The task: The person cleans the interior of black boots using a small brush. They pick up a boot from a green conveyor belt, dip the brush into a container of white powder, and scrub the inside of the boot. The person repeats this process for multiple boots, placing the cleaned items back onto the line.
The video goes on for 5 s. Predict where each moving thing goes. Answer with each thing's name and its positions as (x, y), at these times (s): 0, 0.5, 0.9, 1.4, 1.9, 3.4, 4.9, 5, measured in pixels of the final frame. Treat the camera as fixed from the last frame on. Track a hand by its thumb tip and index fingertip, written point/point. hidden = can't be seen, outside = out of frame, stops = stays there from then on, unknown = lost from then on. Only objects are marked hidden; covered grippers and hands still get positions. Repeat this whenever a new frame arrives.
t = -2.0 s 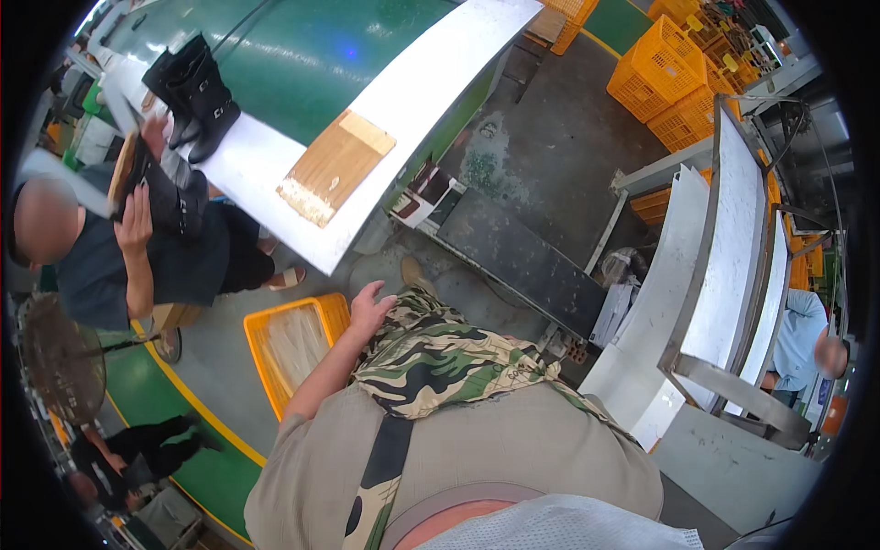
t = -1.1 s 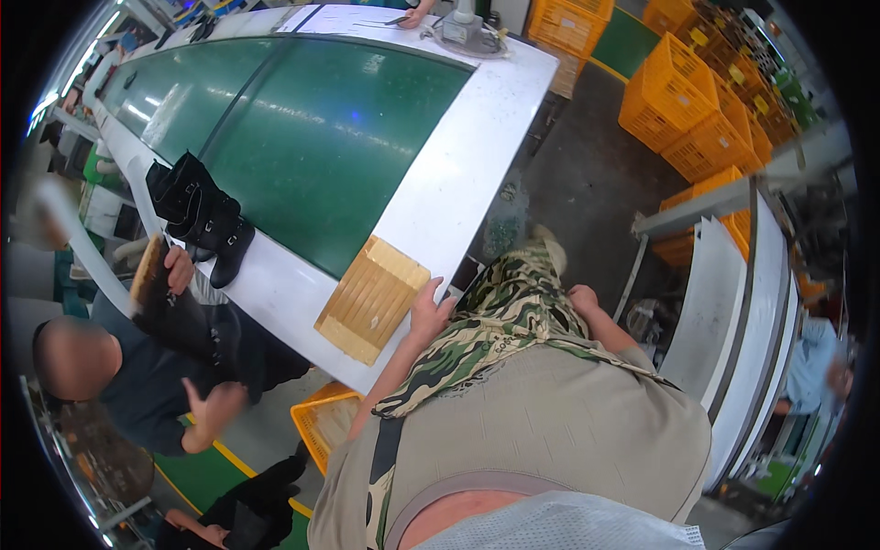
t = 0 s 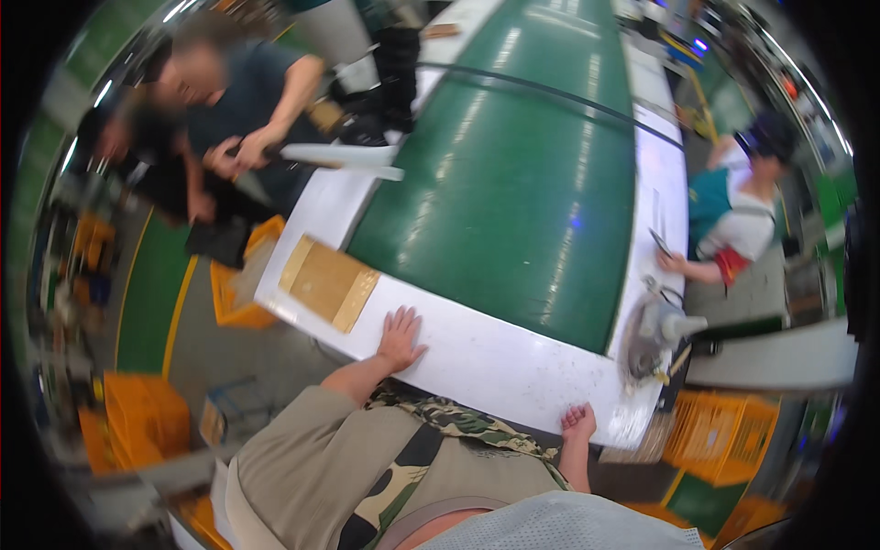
tall black buckled boot: (259, 155) (259, 155) (259, 155) (259, 155) (259, 155) (375, 305) (438, 359) (432, 354)
left hand: (423, 348)/(416, 318) (427, 338)/(419, 311) (454, 365)/(442, 338) (453, 366)/(437, 340) (453, 367)/(438, 341) (372, 304)/(382, 286) (479, 400)/(484, 382) (483, 373)/(485, 354)
right hand: (588, 401)/(580, 406) (597, 389)/(590, 394) (589, 390)/(582, 394) (572, 388)/(565, 395) (578, 388)/(570, 394) (574, 398)/(567, 404) (466, 391)/(452, 357) (490, 371)/(484, 343)

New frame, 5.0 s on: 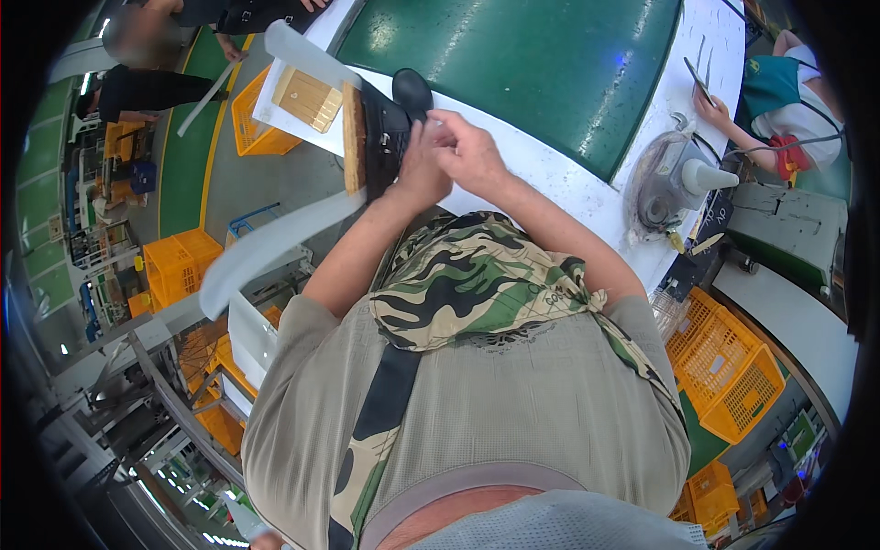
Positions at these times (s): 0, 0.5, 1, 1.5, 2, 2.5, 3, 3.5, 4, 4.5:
tall black buckled boot: (384, 133) (349, 138) (382, 148) (371, 162) (382, 165) (386, 165) (385, 163) (384, 172) (378, 150) (339, 189)
small yellow-handled brush: (672, 238) (672, 238) (668, 236) (671, 238) (661, 217) (656, 216) (663, 237) (657, 239) (660, 227) (581, 132)
left hand: (445, 162)/(451, 141) (420, 135)/(407, 122) (412, 140)/(404, 130) (388, 158)/(386, 134) (391, 171)/(385, 139) (391, 173)/(387, 140) (389, 174)/(391, 140) (390, 186)/(386, 153) (393, 165)/(383, 132) (359, 188)/(354, 161)
right hand: (437, 151)/(433, 117) (582, 207)/(585, 195) (672, 246)/(671, 252) (677, 236)/(676, 240) (660, 219)/(664, 218) (657, 219)/(659, 218) (662, 233)/(661, 238) (657, 234)/(659, 241) (655, 220)/(659, 225) (592, 134)/(591, 133)

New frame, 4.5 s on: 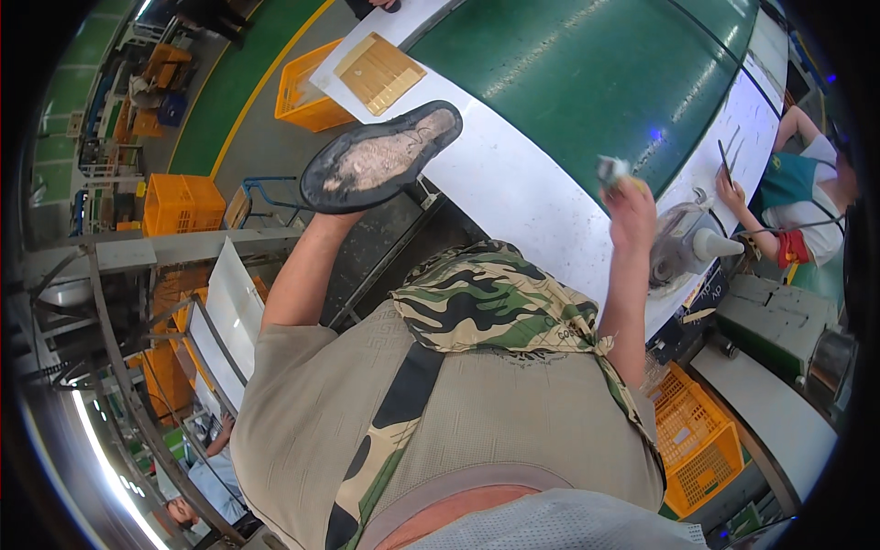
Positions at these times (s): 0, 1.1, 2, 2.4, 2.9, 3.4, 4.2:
tall black buckled boot: (381, 158) (368, 188) (367, 200) (373, 185) (374, 222) (361, 236) (377, 230)
small yellow-handled brush: (615, 176) (380, 126) (356, 158) (316, 171) (304, 155) (305, 148) (355, 178)
left hand: (400, 163)/(403, 137) (362, 172)/(358, 145) (379, 190)/(357, 166) (387, 198)/(375, 174) (376, 252)/(387, 200) (356, 268)/(387, 210) (362, 255)/(401, 205)
right hand: (624, 181)/(623, 180) (390, 126)/(401, 118) (367, 155)/(378, 147) (329, 170)/(340, 156) (325, 152)/(332, 137) (321, 145)/(328, 132) (370, 181)/(379, 168)

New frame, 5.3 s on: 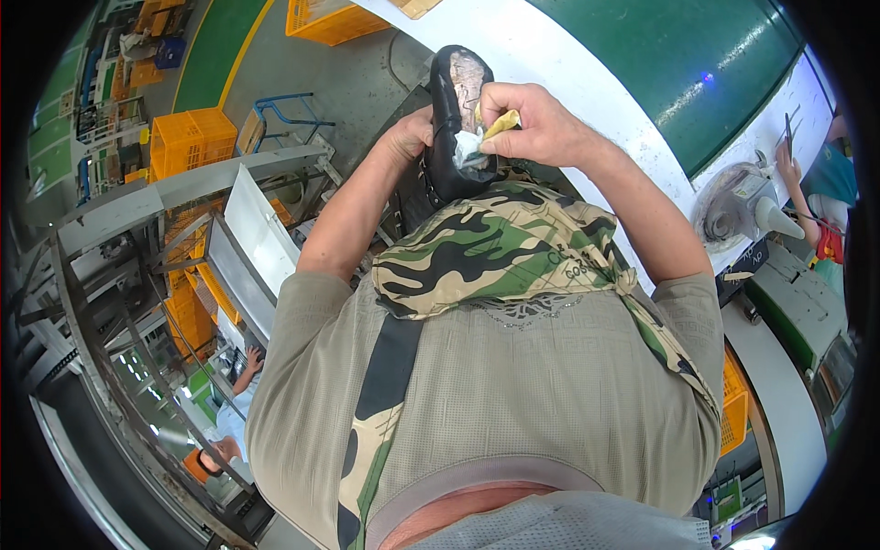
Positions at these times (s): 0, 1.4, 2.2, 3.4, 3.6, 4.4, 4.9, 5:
tall black buckled boot: (454, 135) (478, 140) (480, 147) (469, 130) (467, 133) (436, 150) (360, 111) (360, 118)
small yellow-handled brush: (485, 136) (503, 105) (525, 138) (536, 123) (532, 128) (530, 116) (584, 104) (582, 102)
left hand: (434, 148)/(480, 116) (466, 140)/(497, 119) (481, 139)/(509, 130) (460, 134)/(483, 111) (454, 134)/(478, 109) (445, 139)/(445, 103) (405, 128)/(361, 91) (401, 128)/(366, 96)
right hand: (486, 147)/(501, 130) (501, 116)/(513, 108) (531, 150)/(543, 137) (533, 126)/(543, 120) (529, 131)/(536, 128) (529, 111)/(537, 110) (586, 96)/(592, 95) (584, 94)/(590, 93)

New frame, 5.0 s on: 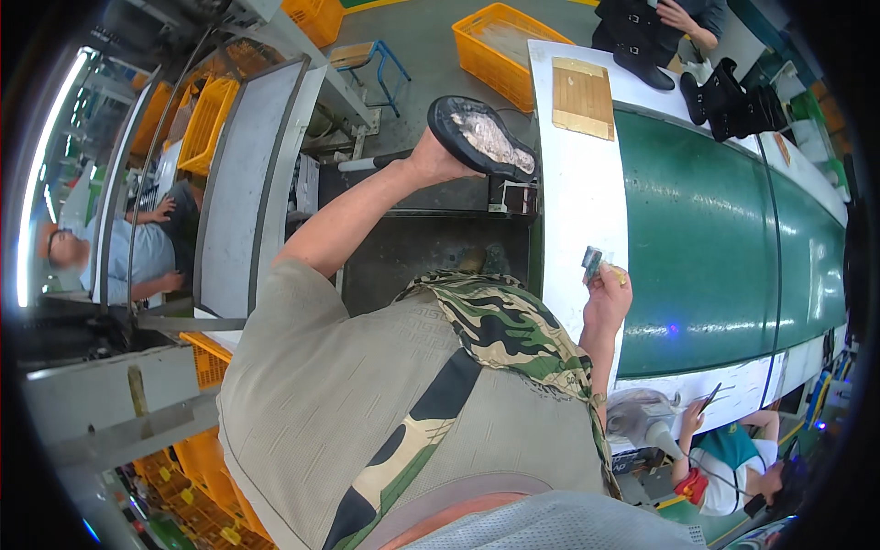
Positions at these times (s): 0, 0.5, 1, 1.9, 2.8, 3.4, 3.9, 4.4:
tall black buckled boot: (481, 140) (478, 172) (489, 186) (432, 122) (218, 218) (220, 225) (226, 219) (226, 219)
small yellow-handled brush: (600, 267) (550, 175) (544, 180) (626, 220) (565, 199) (550, 211) (564, 225) (591, 286)
left hand: (489, 172)/(495, 132) (482, 182)/(493, 159) (488, 183)/(497, 158) (438, 107)/(424, 77) (195, 249)/(209, 243) (203, 245)/(218, 240) (270, 113)/(295, 86) (511, 266)/(516, 253)
right hand: (606, 264)/(609, 266) (548, 181)/(561, 179) (538, 181)/(552, 184) (630, 225)/(636, 222) (571, 197)/(575, 198) (556, 205)/(559, 208) (571, 222)/(571, 225) (595, 285)/(595, 289)

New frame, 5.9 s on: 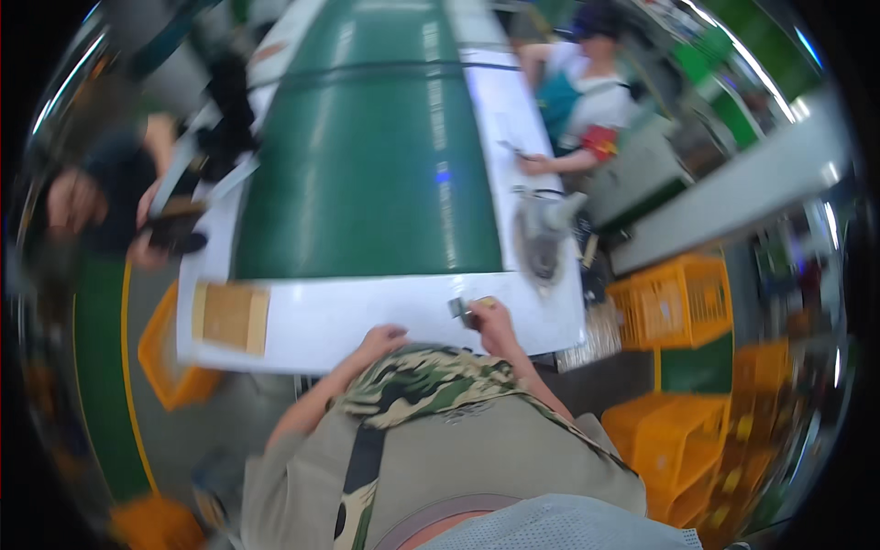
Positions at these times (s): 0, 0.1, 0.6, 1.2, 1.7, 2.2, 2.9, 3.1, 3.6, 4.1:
small yellow-handled brush: (467, 311) (471, 311) (484, 308) (548, 322) (564, 265) (553, 262) (553, 263) (554, 268) (559, 268) (562, 270)
left hand: (407, 340)/(403, 330) (404, 338)/(403, 333) (403, 332)/(401, 326) (392, 329)/(389, 321) (374, 355)/(371, 347) (377, 361)/(368, 354) (382, 360)/(373, 353) (384, 362)/(375, 353) (393, 357)/(382, 349) (395, 355)/(385, 347)
right hand: (471, 302)/(475, 304) (475, 305)/(478, 309) (489, 303)/(491, 308) (549, 322)/(552, 320) (564, 269)/(569, 267) (557, 264)/(558, 261) (558, 266)/(559, 264) (557, 271)/(560, 270) (559, 270)/(564, 270) (563, 274)/(569, 273)

